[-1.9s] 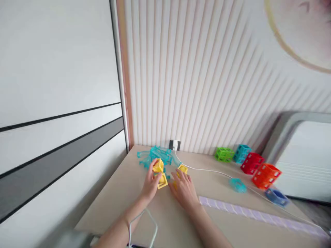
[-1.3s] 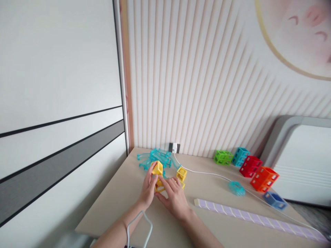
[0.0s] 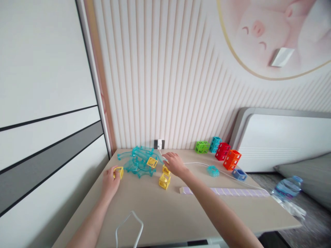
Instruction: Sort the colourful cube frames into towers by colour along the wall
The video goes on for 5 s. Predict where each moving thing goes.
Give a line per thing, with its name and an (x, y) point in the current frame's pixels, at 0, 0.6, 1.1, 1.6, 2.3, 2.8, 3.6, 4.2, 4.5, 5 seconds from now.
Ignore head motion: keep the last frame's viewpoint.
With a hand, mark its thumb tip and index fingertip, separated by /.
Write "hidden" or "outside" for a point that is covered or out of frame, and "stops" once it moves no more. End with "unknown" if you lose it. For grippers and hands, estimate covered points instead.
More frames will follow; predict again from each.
clear teal ring piece: (213, 171) (207, 169) (163, 158) (136, 191) (132, 194) stops
blue cube frame: (239, 174) (239, 174) (239, 174) (239, 174) (239, 174) hidden hidden (162, 172) (153, 167) (153, 174)
orange cube frame: (235, 156) (235, 156) (235, 156) (235, 156) (235, 156) (235, 156) (234, 154) (157, 155) (129, 148) (132, 149)
orange cube frame: (232, 161) (232, 161) (232, 161) (232, 161) (232, 161) (232, 161) (230, 158) (155, 165) (133, 157) (133, 160)
orange cube frame: (229, 165) (229, 165) (229, 165) (229, 165) (229, 165) (229, 165) (226, 163) (152, 176) (136, 167) (135, 173)
left hand: (117, 171)/(119, 167) (120, 169)/(120, 166) (123, 170)/(122, 166) (123, 170)/(122, 165) (123, 170)/(122, 165) (124, 170)/(122, 166) (122, 170)/(121, 166) (154, 168)/(155, 156) (133, 156)/(136, 154) (133, 156)/(133, 156)
right hand: (165, 161)/(162, 157) (209, 172)/(208, 165) (166, 162)/(163, 153) (140, 198)/(133, 186) (157, 184)/(153, 176) (229, 161)/(242, 156) (224, 160)/(230, 162) (151, 175)/(153, 166) (143, 172)/(146, 154) (142, 181)/(141, 173)

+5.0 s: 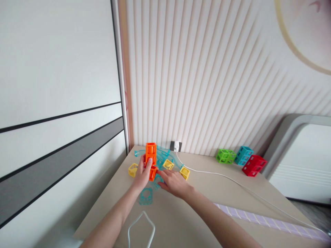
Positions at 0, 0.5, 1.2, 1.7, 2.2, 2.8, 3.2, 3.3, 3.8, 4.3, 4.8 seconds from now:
orange cube frame: (151, 149) (150, 154) (150, 143) (141, 145) (142, 147) stops
orange cube frame: (151, 161) (144, 165) (135, 174) (132, 184) (140, 185) (128, 157) (138, 157) stops
orange cube frame: (152, 174) (141, 180) (129, 193) (136, 190) (141, 191) (140, 188) stops
green cube frame: (231, 154) (231, 154) (231, 154) (231, 154) (231, 154) (231, 154) (231, 154) (230, 154) (222, 155) (180, 159) (180, 166)
green cube frame: (223, 153) (223, 153) (223, 153) (223, 153) (223, 153) (223, 153) (223, 153) (222, 153) (217, 154) (171, 163) (170, 167)
green cube frame: (229, 159) (229, 159) (229, 159) (229, 159) (229, 159) (229, 159) (218, 162) (215, 163) (200, 167) (183, 172) (182, 180)
green cube frame: (221, 158) (221, 158) (221, 158) (221, 158) (221, 158) (221, 158) (221, 158) (220, 158) (216, 161) (174, 174) (172, 181)
left hand: (151, 157)/(150, 156) (146, 163)/(145, 153) (134, 178)/(135, 165) (128, 195)/(141, 181) (136, 197)/(142, 180) (131, 154)/(132, 154) (143, 156)/(142, 158) (143, 155)/(143, 157) (143, 153)/(145, 151) (176, 178)/(167, 156) (176, 184)/(163, 159)
right hand: (158, 184)/(157, 175) (158, 175)/(158, 170) (150, 146)/(148, 137) (139, 147)/(140, 143) (140, 147)/(141, 144) (172, 162)/(168, 164) (220, 158)/(218, 152) (221, 156)/(223, 150) (220, 154)/(219, 152) (188, 168)/(187, 165) (187, 183)/(189, 165)

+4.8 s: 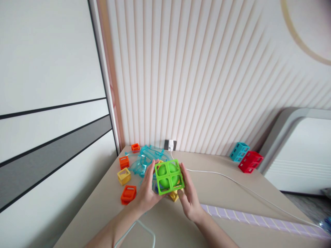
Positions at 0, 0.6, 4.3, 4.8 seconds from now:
green cube frame: (174, 167) (180, 176) (153, 141) (155, 149)
green cube frame: (162, 170) (169, 176) (145, 142) (147, 155)
green cube frame: (177, 182) (178, 192) (145, 163) (156, 169)
green cube frame: (164, 185) (169, 193) (139, 173) (149, 177)
left hand: (169, 189)/(153, 161) (167, 194)/(163, 168) (136, 168)/(142, 158) (146, 170)/(149, 159)
right hand: (181, 188)/(183, 167) (182, 173)/(174, 169) (150, 135)/(153, 141) (149, 148)/(155, 149)

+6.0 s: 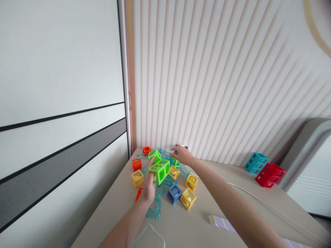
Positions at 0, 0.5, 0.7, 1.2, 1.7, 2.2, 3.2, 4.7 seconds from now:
green cube frame: (154, 155) (157, 153) (166, 147) (163, 149) stops
green cube frame: (163, 167) (161, 164) (160, 163) (159, 159) (163, 151) (155, 155) (158, 161) (158, 161)
green cube frame: (158, 173) (156, 171) (155, 170) (155, 168) (132, 184) (124, 194) (125, 199) (130, 199)
red cube frame: (276, 172) (276, 172) (276, 172) (276, 172) (276, 172) (276, 172) hidden (139, 166)
red cube frame: (270, 176) (270, 176) (270, 176) (270, 176) (270, 176) (270, 176) (270, 177) (211, 193)
red cube frame: (264, 180) (264, 180) (264, 180) (264, 180) (264, 180) (264, 180) (266, 181) (200, 204)
right hand: (169, 153)/(170, 152) (157, 150)/(157, 149) (162, 147)/(163, 144) (163, 145)/(162, 147) (162, 148)/(160, 153) (155, 160)/(153, 150) (260, 163)/(263, 156) (213, 195)/(207, 186)

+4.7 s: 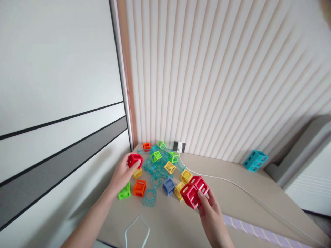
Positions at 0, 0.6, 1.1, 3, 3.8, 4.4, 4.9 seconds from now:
red cube frame: (135, 161) (127, 167) (126, 170) stops
red cube frame: (199, 187) (194, 194) (182, 193) hidden (143, 156) stops
red cube frame: (190, 196) (183, 203) (170, 201) (168, 211) stops
teal cube frame: (250, 165) (250, 165) (250, 165) (241, 157) (156, 170) hidden hidden
teal cube frame: (255, 161) (255, 161) (255, 161) (249, 154) (188, 162) (163, 163) (161, 160)
teal cube frame: (260, 156) (260, 156) (260, 156) (257, 152) (195, 154) (169, 151) (166, 145)
left hand: (139, 161)/(136, 156) (131, 164)/(126, 161) (165, 196)/(167, 176) (160, 154)/(162, 148) (154, 176)/(160, 159) (162, 168)/(162, 159) (160, 164)/(159, 155)
right hand: (200, 190)/(197, 181) (191, 198)/(192, 187) (179, 201)/(183, 192) (246, 149)/(247, 152) (191, 156)/(189, 157) (168, 152)/(169, 152) (166, 147)/(169, 144)

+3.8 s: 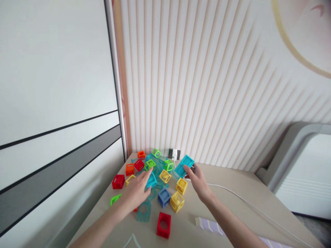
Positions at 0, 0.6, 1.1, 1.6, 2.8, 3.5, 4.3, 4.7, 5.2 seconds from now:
teal cube frame: (151, 180) hidden hidden (136, 190) stops
teal cube frame: (182, 170) (156, 172) (154, 170) (154, 162) (153, 178) stops
teal cube frame: (188, 163) (163, 160) (160, 153) stops
purple and white snake puzzle: (269, 244) (269, 244) (269, 244) (269, 244) (261, 234) (226, 242) (187, 202) (188, 186) (181, 193)
left hand: (149, 187)/(154, 169) (157, 178)/(156, 168) (154, 173)/(154, 164) (155, 164)/(153, 157) (178, 213)/(179, 190) (178, 205)/(177, 189) (175, 202)/(171, 198) (172, 182)/(171, 200) (175, 188)/(174, 192)
right hand: (184, 164)/(184, 165) (162, 161)/(163, 161) (161, 155)/(164, 152) (202, 201)/(199, 196) (200, 212)/(199, 207) (192, 201)/(189, 223) (186, 216)/(179, 189) (197, 192)/(192, 184) (183, 220)/(181, 212)

